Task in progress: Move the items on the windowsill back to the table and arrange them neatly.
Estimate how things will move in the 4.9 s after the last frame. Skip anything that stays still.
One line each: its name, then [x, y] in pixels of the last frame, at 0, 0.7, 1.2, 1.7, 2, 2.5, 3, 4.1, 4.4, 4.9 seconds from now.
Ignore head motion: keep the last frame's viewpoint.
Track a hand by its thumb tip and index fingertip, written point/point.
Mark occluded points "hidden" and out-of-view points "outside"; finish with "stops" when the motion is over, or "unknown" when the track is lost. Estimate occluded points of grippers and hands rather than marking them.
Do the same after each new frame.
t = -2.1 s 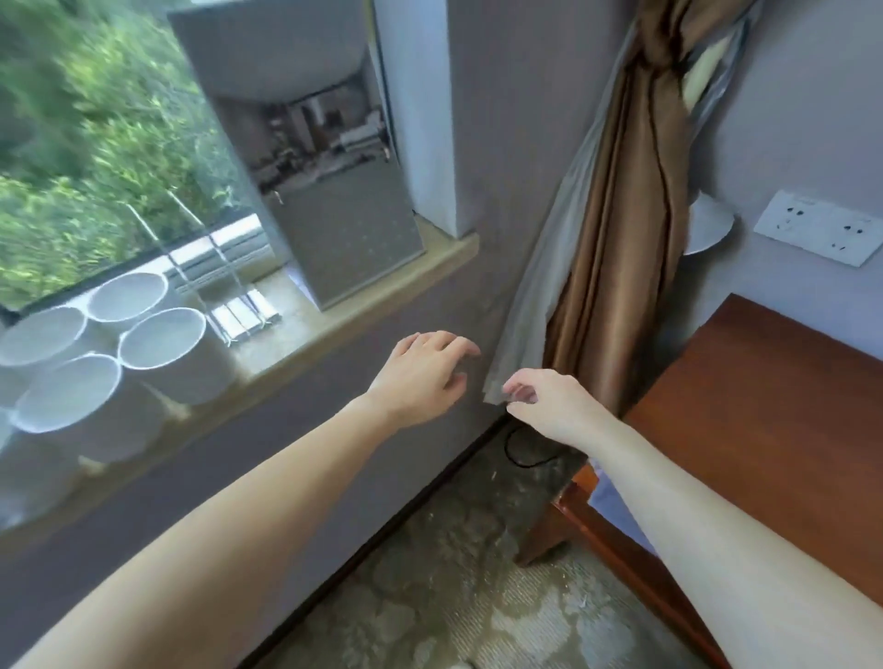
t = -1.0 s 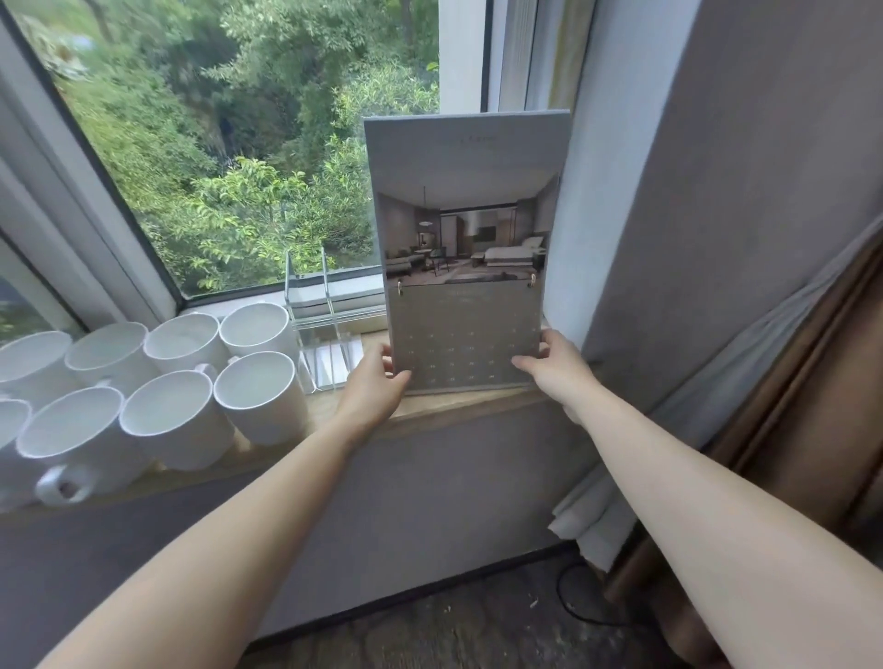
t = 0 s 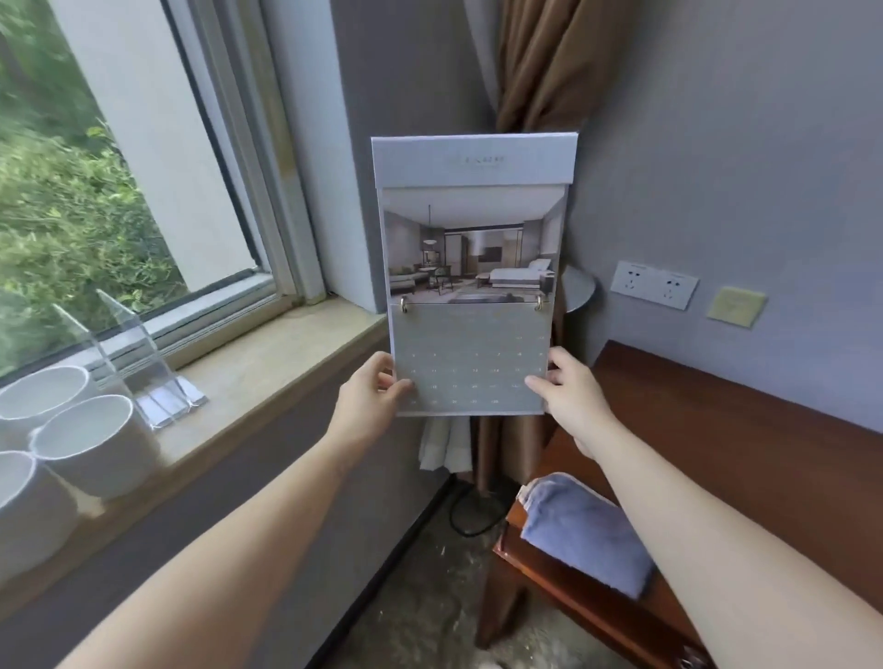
desk calendar with room photo: [472, 279] [676, 300] [698, 300] [648, 294] [646, 301] [640, 305] stops
left hand: [409, 380]/[403, 381] [590, 374]/[598, 367] [624, 352]/[632, 350] [594, 350]/[604, 343] [592, 353]/[603, 347] [601, 370]/[587, 359] [541, 339]/[542, 318] [62, 399]/[28, 367] [104, 340]/[71, 368] [113, 341]/[95, 373]
right hand: [526, 378]/[522, 361] [709, 397]/[708, 387] [723, 389]/[713, 375] [680, 366]/[669, 352] [675, 370]/[665, 361] [681, 381]/[679, 382] [605, 346]/[601, 345] [228, 385]/[222, 363] [178, 358]/[197, 343] [154, 348]/[169, 358]

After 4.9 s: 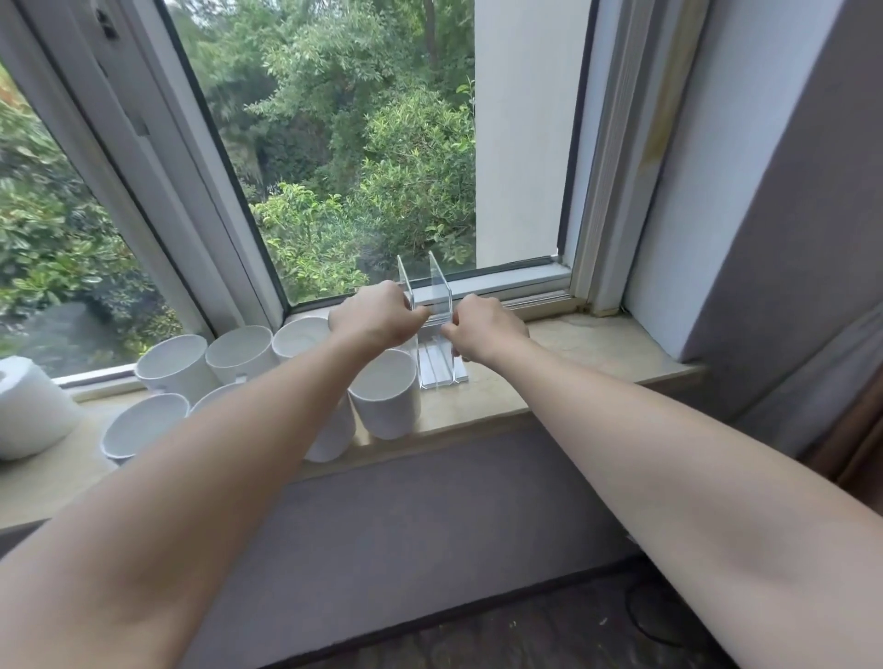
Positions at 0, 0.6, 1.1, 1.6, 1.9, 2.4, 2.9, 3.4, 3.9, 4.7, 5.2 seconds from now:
clear acrylic sign holder: [415, 324] [556, 340] outside outside outside outside outside outside outside stops
clear acrylic sign holder with blue card: [444, 317] [615, 341] outside outside outside outside outside outside outside stops
left hand: [421, 306]/[401, 329] [574, 294]/[544, 315] outside outside outside outside outside outside outside [790, 496]/[781, 440] [420, 436]/[410, 385]
right hand: [446, 322]/[454, 335] [636, 348]/[638, 374] outside outside outside outside outside outside outside outside [514, 482]/[509, 417]

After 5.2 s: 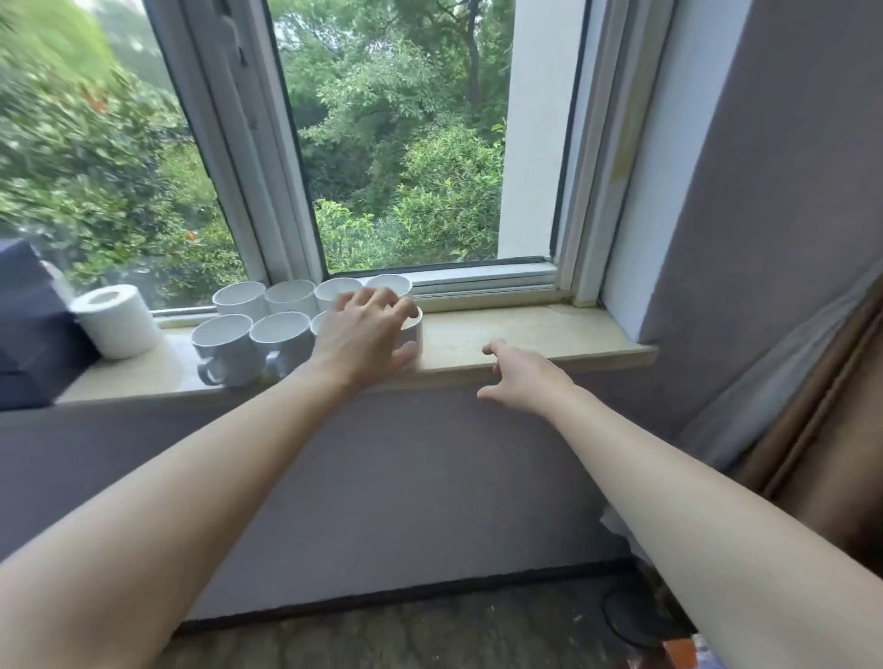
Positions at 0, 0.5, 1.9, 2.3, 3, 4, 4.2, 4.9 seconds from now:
white mug: [323, 331] [323, 331] [509, 348] [849, 474] outside outside outside outside
white mug: [408, 328] [408, 328] [597, 365] outside outside outside outside outside
left hand: [416, 342]/[413, 310] [348, 344]/[317, 293] [523, 362]/[496, 315] outside/[824, 426] outside outside outside outside
right hand: [481, 391]/[484, 350] [393, 357]/[434, 321] [572, 378]/[625, 348] outside outside outside outside outside

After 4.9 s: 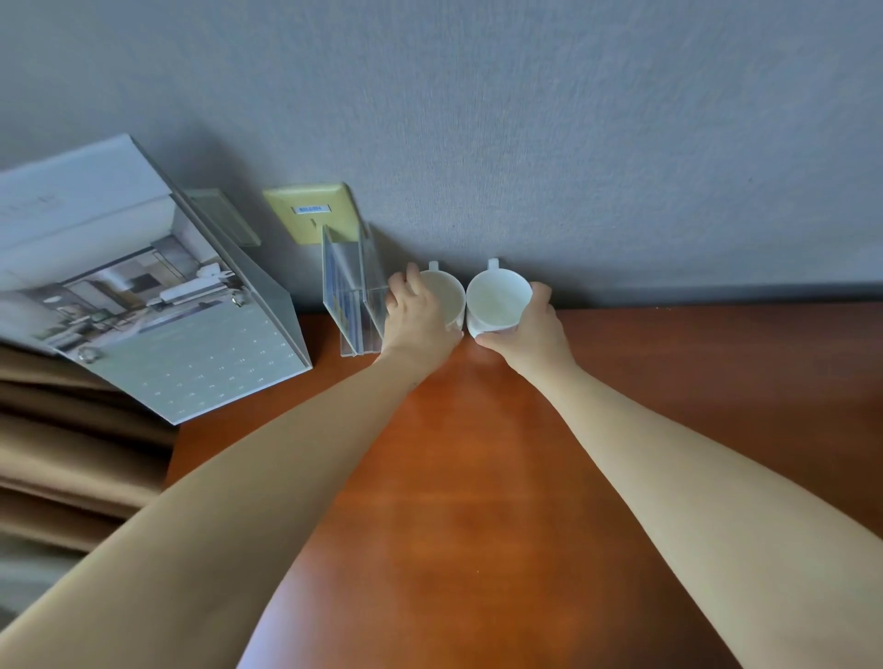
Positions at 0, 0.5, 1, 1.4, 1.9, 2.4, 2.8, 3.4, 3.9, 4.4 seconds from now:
left hand: [463, 323]/[407, 266] [445, 339]/[438, 265] [30, 541]/outside unknown
right hand: [474, 340]/[522, 294] [488, 362]/[508, 332] [85, 568]/[120, 465] outside unknown

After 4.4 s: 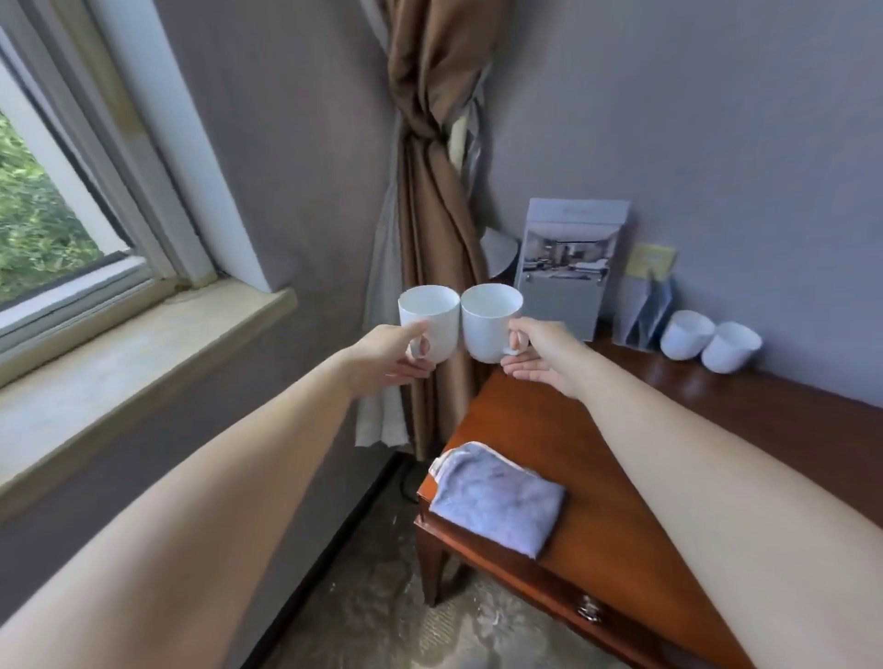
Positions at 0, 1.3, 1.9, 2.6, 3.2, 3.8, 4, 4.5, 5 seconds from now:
white mug: [429, 321] [706, 350] [690, 359] [690, 354] [688, 363] stops
white mug: [491, 321] [750, 378] [739, 377] [737, 372] [728, 382] stops
left hand: [427, 324]/[428, 352] [701, 368]/[705, 380] [684, 377]/[690, 391] [683, 373]/[685, 385] [688, 385]/[663, 354] [504, 341]/[491, 312] [401, 349]/[380, 318] [22, 452]/outside outside
right hand: [511, 333]/[511, 349] [757, 396]/[747, 401] [747, 394]/[737, 397] [743, 388]/[732, 396] [708, 399]/[714, 408] [537, 335]/[527, 322] [441, 343]/[428, 325] [161, 428]/[149, 395] outside

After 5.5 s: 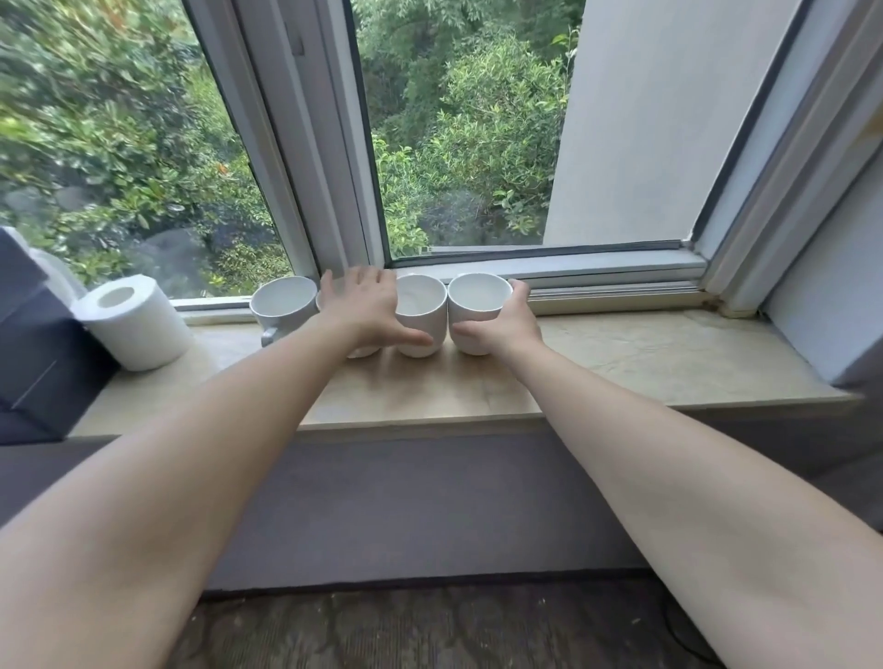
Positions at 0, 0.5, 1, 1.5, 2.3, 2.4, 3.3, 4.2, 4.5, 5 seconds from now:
white mug: [419, 313] [458, 308] [694, 383] outside hidden hidden hidden hidden hidden hidden
white mug: [477, 312] [527, 329] [827, 424] outside hidden hidden hidden hidden hidden hidden
left hand: [432, 339]/[391, 277] [479, 329]/[436, 273] [747, 425]/[688, 345] outside unknown
right hand: [453, 321]/[505, 287] [500, 333]/[550, 302] [788, 416]/[879, 394] outside unknown

